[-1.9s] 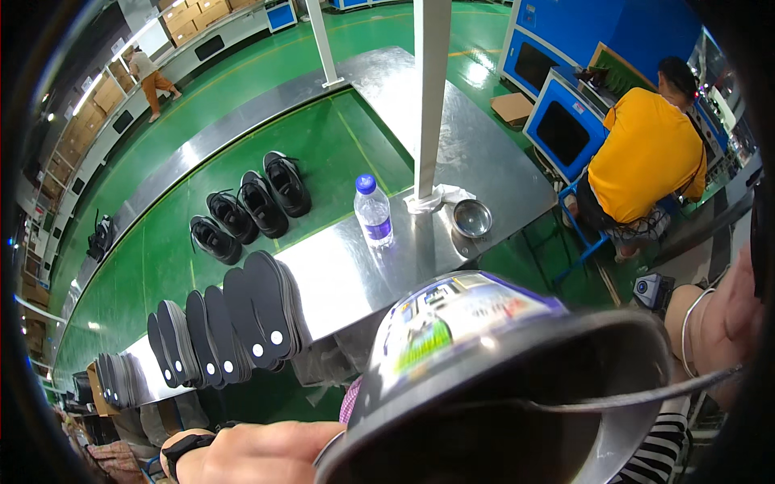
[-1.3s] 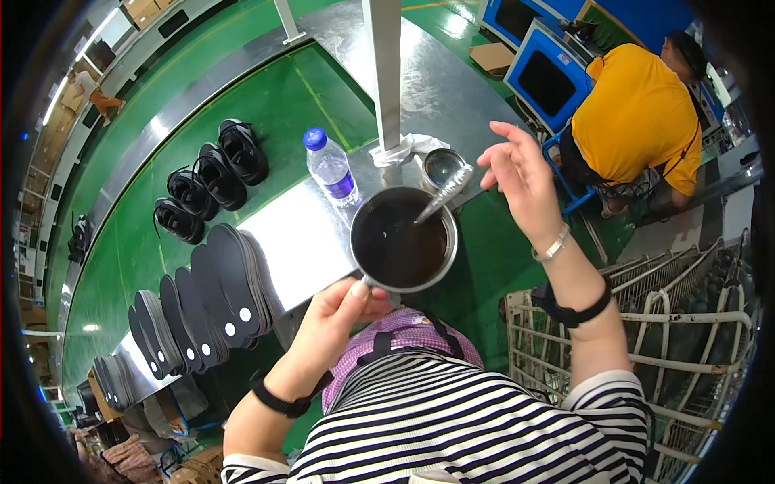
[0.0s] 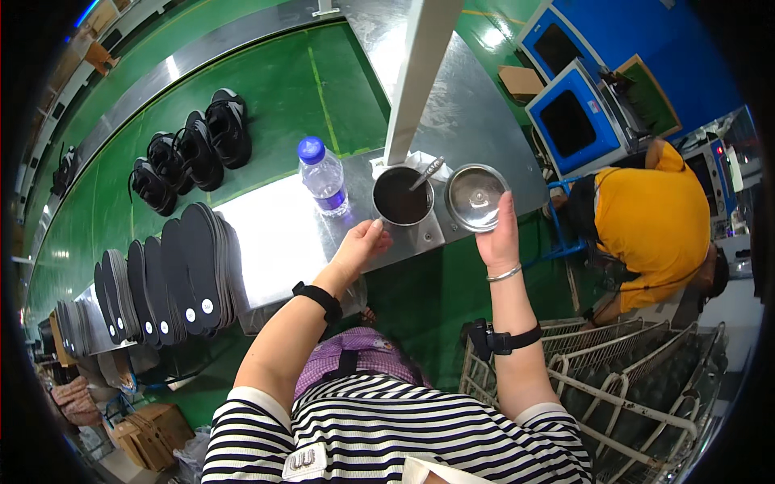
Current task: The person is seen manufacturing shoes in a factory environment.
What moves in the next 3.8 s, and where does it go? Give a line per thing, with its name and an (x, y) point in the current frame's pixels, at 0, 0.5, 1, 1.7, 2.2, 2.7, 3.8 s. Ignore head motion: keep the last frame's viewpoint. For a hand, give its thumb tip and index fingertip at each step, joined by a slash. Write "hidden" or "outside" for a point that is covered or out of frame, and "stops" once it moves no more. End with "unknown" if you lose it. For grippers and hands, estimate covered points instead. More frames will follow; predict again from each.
steel mug: (402, 197) (401, 199) (401, 205) (393, 194) (393, 219) (418, 193) (392, 197)
round steel lid: (477, 198) (404, 190) (403, 194) (402, 178) (421, 188) (429, 176) (401, 179)
metal spoon: (427, 173) (439, 167) (439, 167) hidden hidden (458, 153) hidden
left hand: (379, 220)/(387, 229) (385, 217)/(392, 228) (383, 217)/(392, 229) (391, 206)/(397, 213) (314, 326)/(323, 323) (250, 405)/(254, 404) (291, 399)/(296, 397)
right hand: (508, 193)/(488, 179) (396, 219)/(393, 189) (401, 211)/(395, 189) (411, 202)/(404, 186) (434, 254)/(433, 234) (406, 205)/(463, 191) (417, 175)/(414, 157)

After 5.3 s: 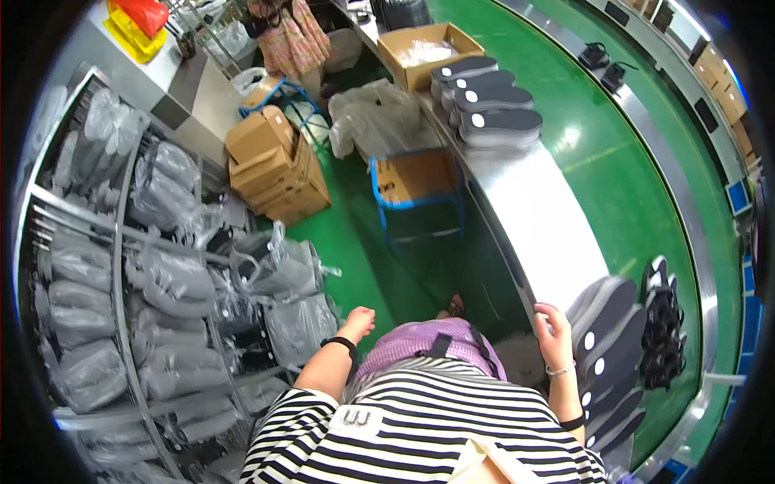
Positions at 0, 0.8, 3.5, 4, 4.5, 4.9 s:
left hand: (374, 310)/(373, 312) (395, 124)/(400, 127) (568, 25)/(579, 2) (484, 4)/outside (426, 0)/outside (344, 166)/(331, 160)
right hand: (537, 318)/(537, 309) (546, 260)/(561, 252) unknown

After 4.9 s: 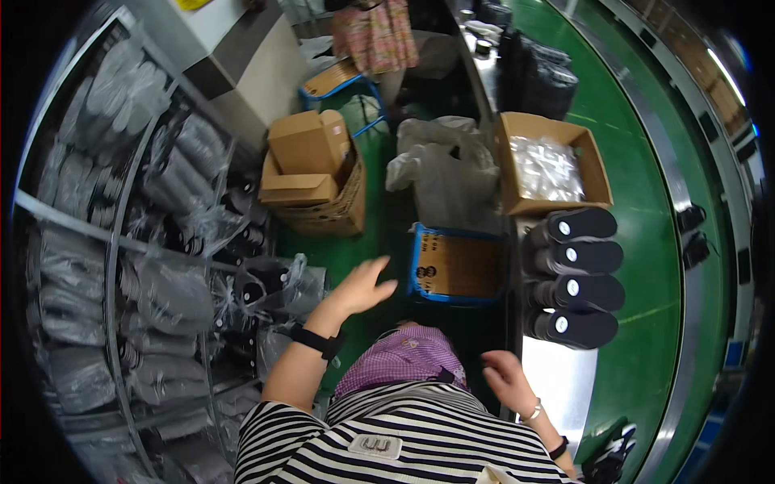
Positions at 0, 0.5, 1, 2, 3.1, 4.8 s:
brown cardboard shoebox: (298, 190) (298, 190) (292, 195) (291, 183) (278, 181) hidden
left hand: (391, 290)/(379, 265) (266, 222)/(269, 229) (270, 211)/(270, 215) (270, 197)/(277, 214) (263, 200)/(275, 212) (507, 418)/(505, 412)
right hand: (490, 374)/(490, 357) (367, 250)/(371, 232) (288, 193)/(283, 173) (297, 167)/(293, 165) (293, 178)/(288, 173) outside

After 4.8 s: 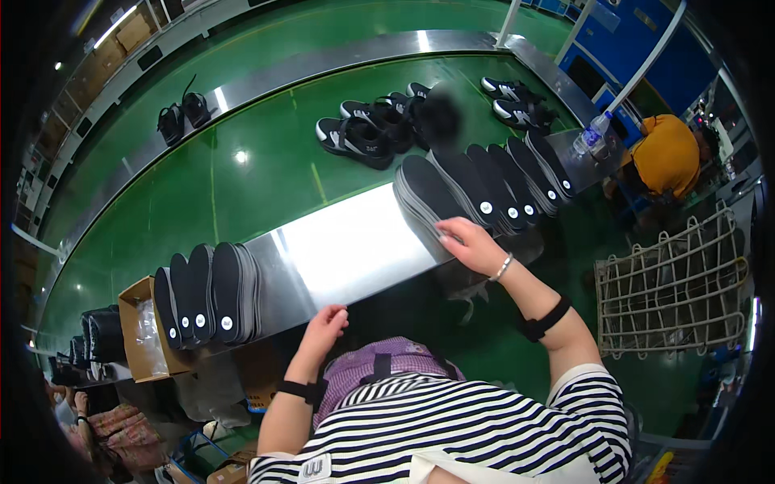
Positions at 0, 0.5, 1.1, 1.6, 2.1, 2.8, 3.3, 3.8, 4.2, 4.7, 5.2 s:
black and grey strap sneaker: (354, 143) (354, 143) (279, 172) (289, 218) (307, 215) (291, 209) (307, 222) stops
black and grey strap sneaker: (377, 123) (377, 123) (328, 166) (324, 180) stops
black insole: (430, 191) (430, 191) (430, 191) (430, 191) (453, 184) (333, 194) (316, 227) (318, 229) (326, 231) (335, 233) (329, 244)
left hand: (343, 312)/(344, 309) (305, 241)/(304, 240) (288, 197)/(276, 199) (295, 234)/(280, 226) (275, 255)/(260, 252) (312, 213)/(297, 195) (296, 192)/(303, 203) (298, 193)/(303, 204) (300, 192)/(305, 203) (302, 193)/(306, 203) (302, 199)/(313, 210)
right hand: (445, 241)/(439, 228) (396, 165)/(391, 146) (320, 209)/(328, 200) (422, 210)/(423, 180) (456, 209)/(458, 183) (359, 210)/(365, 206) (324, 229)/(326, 226) (333, 235)/(335, 230) (342, 245)/(343, 245) (354, 254)/(352, 241) (315, 216)/(325, 226)

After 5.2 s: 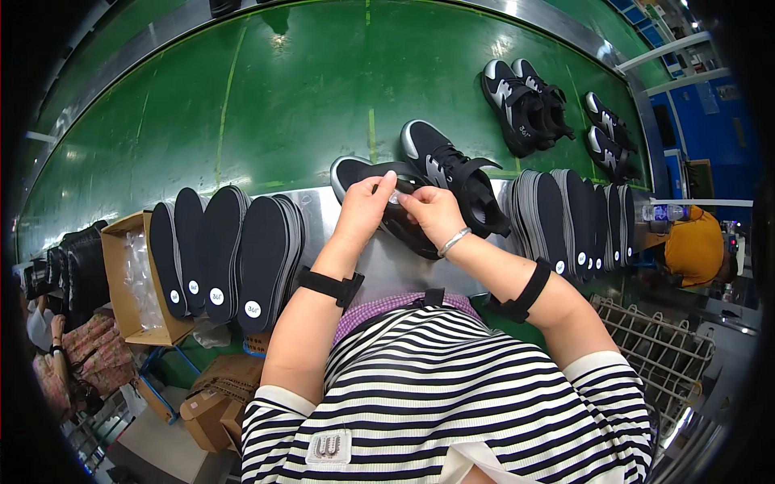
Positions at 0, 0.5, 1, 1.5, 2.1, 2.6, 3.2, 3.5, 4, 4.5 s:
black and grey strap sneaker: (455, 177) (455, 177) (445, 179) (454, 189) (447, 191) (451, 188) (461, 218) (455, 209) (452, 202) (436, 206)
black insole: (412, 227) (414, 238) (417, 252) stops
black insole: (551, 220) (551, 220) (551, 220) (551, 220) (570, 211) (558, 248) (520, 269) (485, 227) hidden hidden
left hand: (392, 174)/(398, 188) (405, 196)/(389, 190) (122, 273)/(116, 271) (131, 314)/(137, 319) (151, 237)/(135, 233) (475, 208)/(486, 172) (489, 204)/(478, 191) (478, 197)/(474, 198) (478, 199)/(473, 194) (462, 200)/(458, 193)
right hand: (400, 197)/(404, 210) (437, 226)/(435, 228) (490, 225)/(496, 213) (482, 254)/(486, 233) (565, 230)/(582, 219) (568, 244)/(562, 250) (516, 257)/(514, 263) (500, 254)/(500, 237) (485, 240)/(481, 234) (462, 245)/(458, 239)

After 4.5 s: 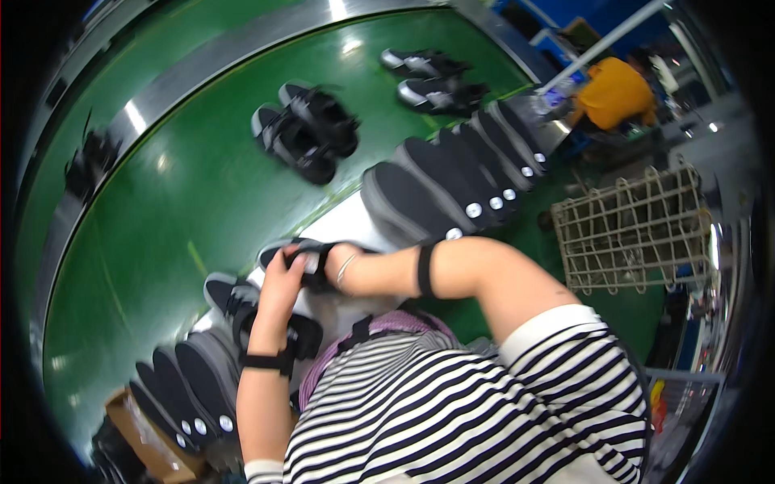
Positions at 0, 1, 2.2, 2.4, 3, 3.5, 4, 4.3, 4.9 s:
black and grey strap sneaker: (246, 309) (246, 309) (246, 309) (253, 307) (142, 257) (153, 260) stops
black and grey strap sneaker: (305, 263) (308, 270) (309, 260) (295, 264) (183, 235) (170, 199) stops
black and grey strap sneaker: (293, 145) (293, 145) (293, 145) (293, 145) (273, 155) (276, 252) (289, 266) (295, 271) (288, 267)
black and grey strap sneaker: (320, 117) (320, 117) (320, 117) (320, 117) (296, 120) (309, 217) (330, 246) stops
black insole: hidden hidden (336, 279) (323, 288) hidden hidden hidden hidden hidden
black insole: (418, 202) (418, 202) (418, 202) (418, 202) (418, 202) (418, 202) (420, 189) (407, 182) (310, 282)
left hand: (299, 258)/(298, 250) (289, 256)/(297, 263) (145, 429)/(134, 430) (281, 339)/(239, 323) (168, 259)/(147, 253) (312, 272)/(273, 254) (310, 271)/(301, 253) (290, 247)/(290, 247) (289, 243)/(289, 244)
right hand: (344, 283)/(342, 277) (309, 270)/(311, 269) (343, 319)/(344, 306) (319, 322)/(330, 306) (308, 182)/(306, 162) (338, 297)/(337, 277) (425, 220)/(434, 193) (418, 216)/(427, 199) (336, 302)/(340, 282)

